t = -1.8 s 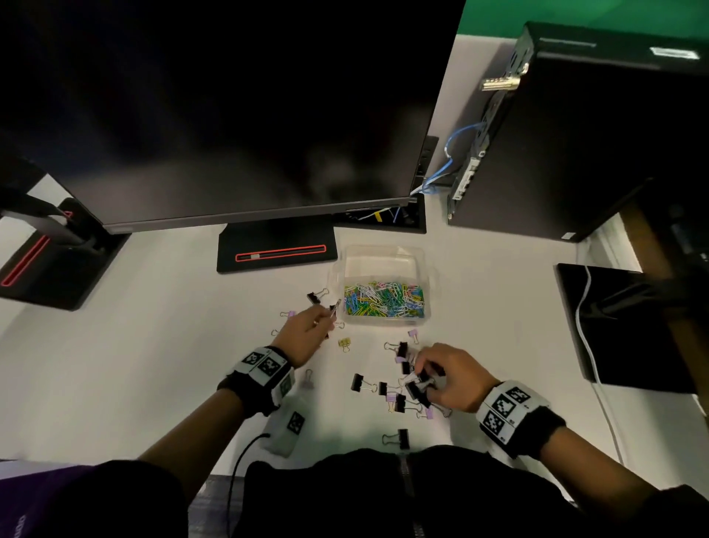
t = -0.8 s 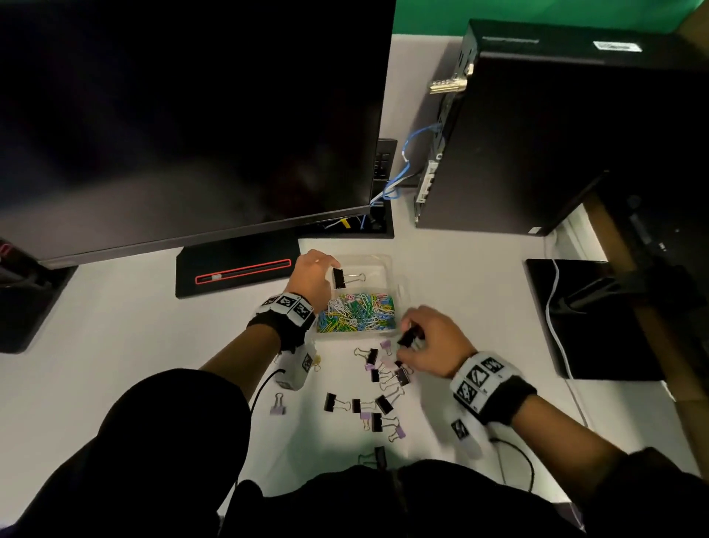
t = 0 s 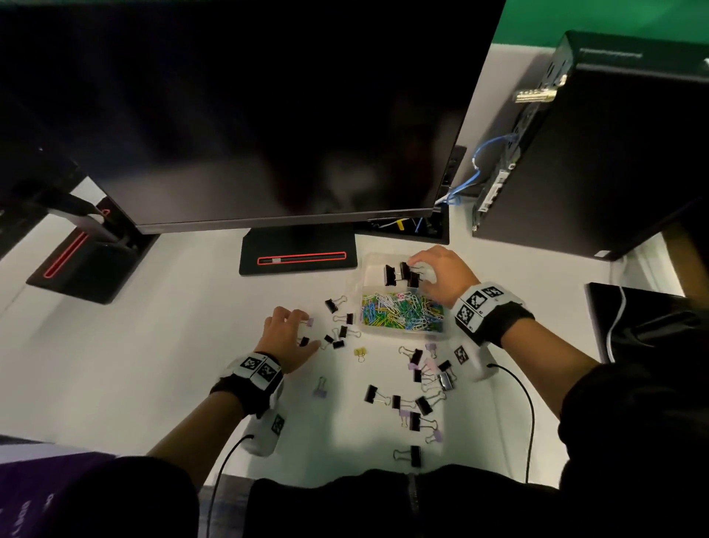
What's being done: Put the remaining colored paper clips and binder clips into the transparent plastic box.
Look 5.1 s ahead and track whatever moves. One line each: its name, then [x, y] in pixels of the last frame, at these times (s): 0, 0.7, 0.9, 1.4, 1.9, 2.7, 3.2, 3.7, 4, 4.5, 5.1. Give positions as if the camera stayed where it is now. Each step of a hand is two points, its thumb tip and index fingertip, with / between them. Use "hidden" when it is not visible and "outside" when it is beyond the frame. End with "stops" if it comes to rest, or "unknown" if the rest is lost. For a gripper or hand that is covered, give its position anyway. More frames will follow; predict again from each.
black binder clip: [415, 356] [415, 356] [415, 356] [397, 361] [386, 347] stops
black binder clip: [414, 456] [414, 456] [414, 456] [414, 456] [385, 409] hidden hidden hidden hidden hidden hidden
bunch of black binder clips: [340, 331] [348, 329] [348, 367] [348, 369] [379, 385] [372, 366] [394, 264] [394, 273] stops
bunch of black and purple binder clips: [414, 409] [414, 409] [414, 409] [410, 408] [398, 391] [420, 385] [425, 393] [430, 392] [446, 364] [428, 266] [430, 276]
left hand: [319, 340]/[306, 317] [345, 337]/[351, 313] [355, 375]/[355, 340] [351, 423]/[344, 344] [376, 411]/[382, 358] [371, 367]/[381, 374] [401, 267]/[412, 271] [377, 254]/[391, 253] [353, 294]/[357, 284] [353, 344]/[346, 318] [376, 392]/[364, 343]
right hand: [423, 286]/[409, 266] [431, 389]/[416, 361] [435, 407]/[424, 372] [396, 460]/[406, 360] [388, 418]/[389, 376] [404, 401]/[406, 377] [425, 409]/[420, 392] [431, 397]/[424, 391] [440, 379]/[438, 376] [427, 273]/[419, 262] [432, 413]/[435, 356]

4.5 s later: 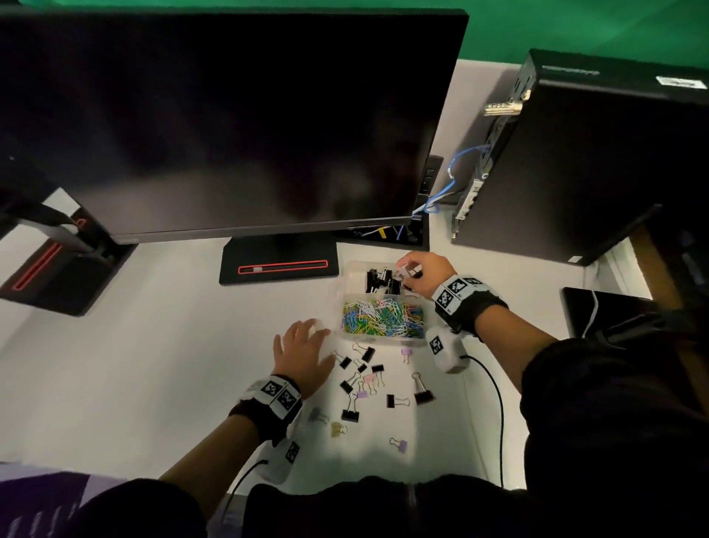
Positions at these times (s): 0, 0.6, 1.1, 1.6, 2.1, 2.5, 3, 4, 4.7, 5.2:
yellow binder clip: [337, 428] [337, 428] [337, 428] [351, 435] [375, 418] [375, 418] [375, 418] [375, 418] [375, 418] [347, 411]
black binder clip: [368, 354] [368, 354] [345, 378] hidden hidden hidden hidden hidden hidden hidden
handful of black binder clips: [408, 397] [408, 397] [392, 404] [380, 397] [378, 384] [396, 371] [384, 271] [393, 286] stops
handful of mixed binder clips: [357, 385] [357, 385] [353, 401] [351, 395] [353, 389] [338, 377] [320, 361] [367, 274] [356, 284] [356, 284]
purple binder clip: [400, 445] [400, 445] [400, 445] [400, 445] [400, 445] [400, 445] [400, 445] [400, 445] [384, 434] [362, 418]
purple binder clip: [407, 353] [407, 353] [407, 353] [407, 353] [407, 353] [407, 353] [407, 353] [407, 353] [389, 381] hidden
left hand: [334, 352]/[328, 327] [356, 401]/[345, 351] [346, 404]/[356, 372] [351, 432]/[346, 359] [350, 394]/[349, 374] [338, 384]/[338, 383] [327, 365]/[333, 367] [361, 276]/[376, 267] [326, 417]/[337, 368] [336, 412]/[340, 396]
right hand: [406, 280]/[398, 269] [412, 419]/[416, 362] [379, 428]/[376, 372] [370, 449]/[367, 366] [369, 400]/[369, 394] [389, 388]/[386, 389] [377, 272]/[375, 271] [402, 392]/[383, 381] [381, 432]/[374, 366] [373, 417]/[369, 400]

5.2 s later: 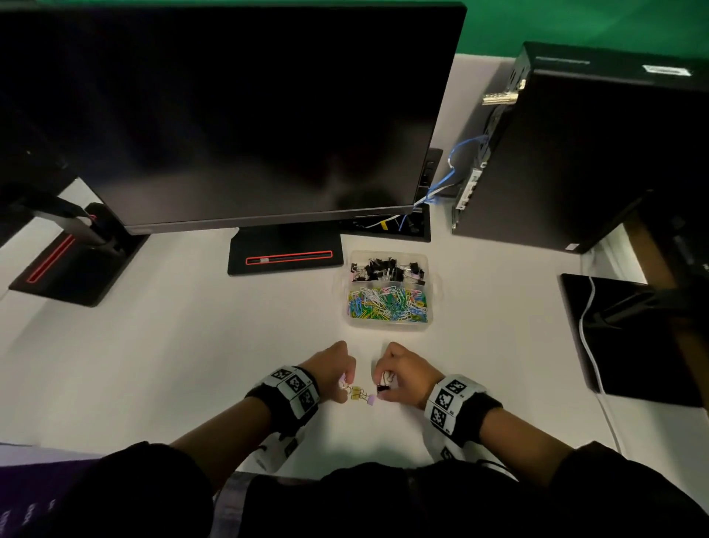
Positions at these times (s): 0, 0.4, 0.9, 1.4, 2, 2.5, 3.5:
yellow binder clip: [354, 393] [357, 392] hidden hidden hidden [338, 351] hidden
black binder clip: [383, 386] [399, 375] [415, 360] [421, 358] [410, 369] [399, 370] [396, 262]
purple binder clip: [343, 383] [350, 367] hidden hidden hidden hidden [366, 265]
left hand: [344, 394]/[348, 379] [349, 374]/[348, 357] [371, 390]/[360, 375] [364, 388]/[359, 381] [358, 369]/[355, 370] [354, 351]/[360, 356] [382, 256]/[389, 258]
right hand: [380, 397]/[376, 382] [394, 385]/[396, 381] [409, 371]/[410, 360] [416, 367]/[422, 362] [400, 382]/[407, 384] [384, 388]/[397, 383] [405, 267]/[407, 273]

